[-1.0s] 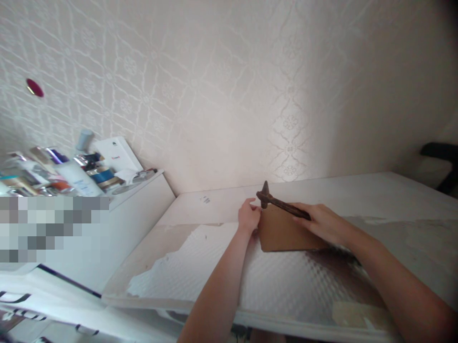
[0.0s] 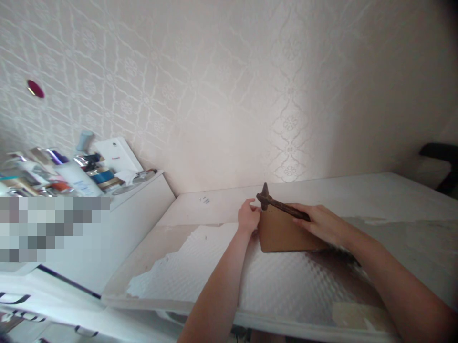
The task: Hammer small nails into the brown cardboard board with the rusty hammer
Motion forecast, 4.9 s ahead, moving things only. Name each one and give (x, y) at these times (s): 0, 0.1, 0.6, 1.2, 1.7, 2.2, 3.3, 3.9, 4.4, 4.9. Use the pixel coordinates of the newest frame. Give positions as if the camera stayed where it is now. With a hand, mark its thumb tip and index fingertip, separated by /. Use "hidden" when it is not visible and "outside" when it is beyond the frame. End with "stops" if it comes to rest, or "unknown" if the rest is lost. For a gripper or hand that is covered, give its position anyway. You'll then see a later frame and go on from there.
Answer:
rusty hammer: (298, 213) (297, 213) (297, 212) (303, 207) (319, 202) (323, 205) (326, 213) stops
small silver nail: hidden hidden hidden hidden hidden hidden hidden (200, 199) (213, 191) (264, 205)
left hand: (258, 210)/(255, 201) (258, 210)/(255, 201) (258, 210)/(256, 201) (258, 209)/(255, 201) (253, 208)/(251, 200) (250, 210)/(250, 201) (199, 200)/(196, 199) (199, 201)/(199, 201) (213, 194)/(213, 192) (264, 205)/(266, 205)
right hand: (296, 219)/(282, 207) (296, 219)/(282, 207) (296, 219)/(281, 207) (300, 213)/(293, 204) (319, 207)/(318, 201) (322, 208)/(322, 205) (276, 221)/(275, 209) (275, 221)/(273, 211) stops

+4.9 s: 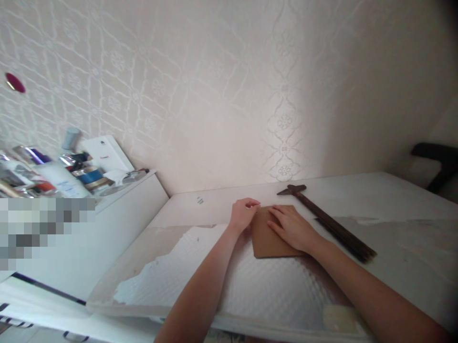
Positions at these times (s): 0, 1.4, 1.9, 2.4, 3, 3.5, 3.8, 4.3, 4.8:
rusty hammer: (320, 214) (320, 214) (320, 214) (322, 208) (292, 207) (292, 211) stops
left hand: (258, 206)/(261, 205) (258, 212)/(262, 211) stops
right hand: (269, 221)/(268, 213) (269, 222)/(269, 212) (295, 207)/(295, 197) (315, 206)/(313, 196) (291, 214)/(281, 203) (289, 218)/(278, 207) stops

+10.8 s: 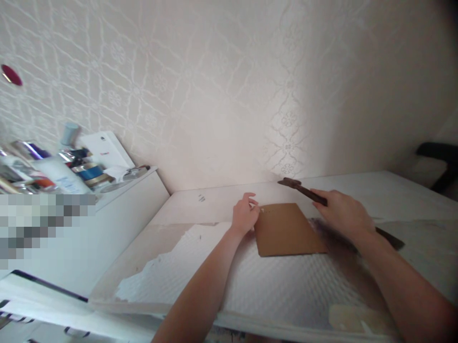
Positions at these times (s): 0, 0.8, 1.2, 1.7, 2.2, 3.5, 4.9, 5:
rusty hammer: (321, 200) (325, 202) (334, 211) (334, 211) (334, 211) (334, 211) (322, 198) (311, 201)
small silver nail: hidden hidden hidden (200, 195) (216, 183) (268, 208) stops
left hand: (255, 208)/(256, 197) (242, 202)/(245, 200) (198, 196)/(201, 194) (202, 195)/(201, 196) (219, 183)/(217, 182) (267, 209)/(269, 209) (264, 213)/(267, 206) (264, 214)/(266, 203)
right hand: (316, 202)/(311, 191) (329, 206)/(325, 199) (290, 210)/(282, 200) (284, 214)/(277, 209) (282, 213)/(275, 209) (281, 215)/(274, 210) (310, 198)/(304, 187) (304, 204)/(295, 195)

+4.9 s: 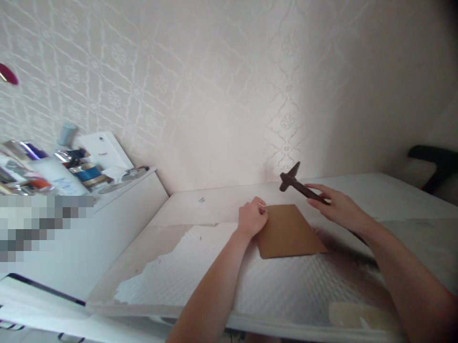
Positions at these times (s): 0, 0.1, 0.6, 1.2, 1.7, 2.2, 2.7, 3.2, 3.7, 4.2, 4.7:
rusty hammer: (319, 198) (309, 202) (301, 209) stops
right hand: (308, 199)/(302, 188) (302, 205)/(293, 196) (295, 213)/(281, 201) stops

